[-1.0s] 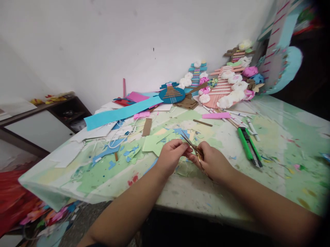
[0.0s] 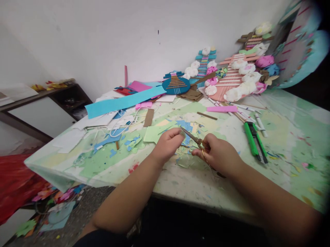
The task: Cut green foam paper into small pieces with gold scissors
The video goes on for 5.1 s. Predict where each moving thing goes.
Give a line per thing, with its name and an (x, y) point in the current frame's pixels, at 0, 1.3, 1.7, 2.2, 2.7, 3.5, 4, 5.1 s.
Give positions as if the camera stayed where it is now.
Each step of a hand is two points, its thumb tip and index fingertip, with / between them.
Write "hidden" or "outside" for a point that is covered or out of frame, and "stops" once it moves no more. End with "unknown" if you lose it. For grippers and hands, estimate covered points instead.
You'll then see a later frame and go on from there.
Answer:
gold scissors: (199, 143) (213, 133) (201, 138) (198, 143) (198, 142) (198, 141) (197, 141) (206, 135)
small green foam piece: (183, 132) (197, 138) (184, 131) (187, 134) (189, 136) (190, 136) (187, 136) (175, 133)
left hand: (183, 137)/(180, 143) (197, 141)/(193, 142) (184, 130)/(180, 130) (189, 135)/(186, 134) (190, 135)/(187, 135) (189, 134)/(185, 135) (186, 134)/(188, 134) (177, 129)/(178, 128)
right hand: (192, 151)/(204, 147) (200, 139)/(201, 137) (193, 146)/(205, 143) (191, 151)/(201, 146) (190, 150)/(200, 146) (191, 148)/(201, 145) (191, 149)/(200, 145) (197, 141)/(209, 138)

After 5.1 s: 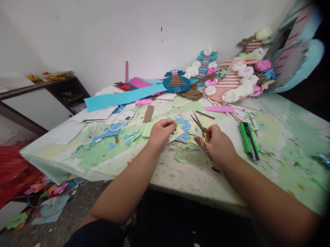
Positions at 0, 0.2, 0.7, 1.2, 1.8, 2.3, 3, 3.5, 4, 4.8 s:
gold scissors: (204, 131) (207, 130) (236, 123) (261, 124) (259, 124) (246, 134) (205, 136) (205, 136) (210, 128) (201, 134)
small green foam piece: (175, 128) (152, 119) hidden hidden hidden hidden hidden hidden hidden hidden
small green foam piece: hidden hidden hidden hidden hidden hidden (189, 127) (184, 125) (183, 122) (188, 122)
left hand: (177, 124)/(178, 123) (153, 119)/(153, 118) (127, 137)/(124, 134) (166, 134)/(162, 122) (194, 141)/(198, 132) (201, 134)/(200, 135) (192, 124)/(191, 124) (184, 121)/(184, 121) (186, 123)/(181, 118) (191, 123)/(189, 119)
right hand: (195, 137)/(207, 135) (198, 135)/(209, 132) (222, 122)/(227, 119) (245, 119)/(244, 119) (247, 122)/(241, 124) (245, 126)/(237, 130) (205, 138)/(210, 133) (209, 143)/(215, 144) (205, 133)/(209, 134) (193, 144)/(197, 136)

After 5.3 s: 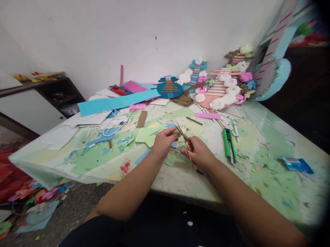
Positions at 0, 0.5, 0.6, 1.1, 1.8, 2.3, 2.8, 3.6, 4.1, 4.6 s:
gold scissors: (186, 140) (187, 140) (188, 139) (191, 140) (193, 139) (192, 145) stops
small green foam piece: (177, 132) (180, 133) (180, 132) (179, 131) (177, 135) (181, 136) (183, 140) (186, 139) (188, 139) (189, 138)
left hand: (180, 133)/(181, 128) (182, 134)/(182, 130) (181, 134)/(183, 130) (180, 133)/(179, 128) (178, 132)/(177, 133) (183, 135)/(181, 136) (184, 137)/(182, 140) (184, 139)/(183, 140) (187, 140)/(185, 142) (188, 141)/(187, 141)
right hand: (179, 151)/(184, 143) (181, 149)/(188, 147) (182, 148)/(188, 146) (185, 143)/(194, 147) (193, 145)/(200, 145) (195, 138)/(195, 137) (188, 147)/(183, 141) (189, 138)/(188, 140) (190, 138)/(191, 139) (191, 137)/(192, 138)

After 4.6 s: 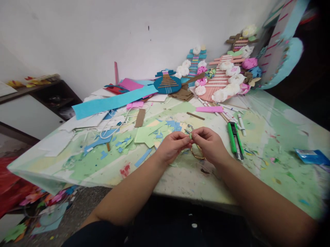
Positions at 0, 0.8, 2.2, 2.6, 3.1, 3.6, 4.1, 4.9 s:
gold scissors: (195, 145) (195, 145) (195, 145) (195, 145) (199, 139) (202, 138) (196, 136) (206, 128)
small green foam piece: (191, 136) (190, 138) (188, 139) (189, 137) (186, 139) (183, 138) (181, 136) (182, 131)
left hand: (190, 139)/(189, 139) (191, 140)/(190, 143) (186, 139)/(187, 145) (191, 140)/(189, 142) (187, 136)/(183, 136) (182, 136)/(181, 137) (180, 129)/(180, 134) (181, 131)/(182, 134)
right hand: (193, 135)/(194, 136) (193, 135)/(191, 141) (192, 137)/(190, 139) (193, 135)/(190, 131) (198, 143)/(204, 143) (205, 143)/(210, 145) (189, 141)/(194, 142) (203, 128)/(195, 135)

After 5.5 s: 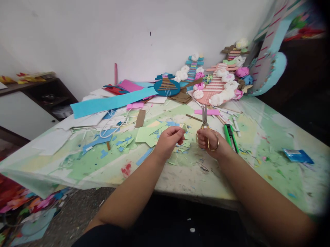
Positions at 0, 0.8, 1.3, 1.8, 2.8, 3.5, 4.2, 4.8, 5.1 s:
gold scissors: (205, 127) (190, 145) (189, 148) (192, 138) (190, 140) (203, 130) (196, 136) (190, 141) (191, 141)
right hand: (199, 131)/(201, 135) (193, 151)/(195, 148) (191, 152)/(192, 144) (188, 145)/(187, 140) (183, 148)/(186, 144) (194, 135)/(196, 133) (188, 140)/(190, 135) (186, 148)/(188, 147) (187, 148)/(188, 146)

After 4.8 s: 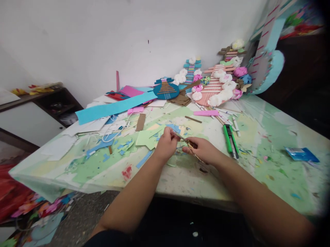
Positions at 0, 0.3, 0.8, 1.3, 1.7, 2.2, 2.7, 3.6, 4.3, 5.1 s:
gold scissors: (187, 142) (188, 142) (187, 142) (187, 142) (188, 142) (189, 142) (197, 135) stops
small green foam piece: (177, 136) (176, 135) (177, 135) (177, 135) (177, 135) (178, 134) (185, 138) stops
left hand: (177, 138)/(174, 135) (177, 137)/(172, 135) (176, 136)/(172, 135) (177, 135)/(171, 135) (177, 135)/(172, 136) (178, 134)/(177, 133) (184, 139)/(183, 137) (186, 138)/(187, 139) (186, 136)/(187, 139) (186, 138)/(184, 136)
right hand: (184, 150)/(186, 148) (184, 149)/(186, 148) (183, 149)/(187, 150) (183, 149)/(190, 151) (184, 149)/(194, 150) (184, 148)/(187, 147) (188, 139)/(191, 134) stops

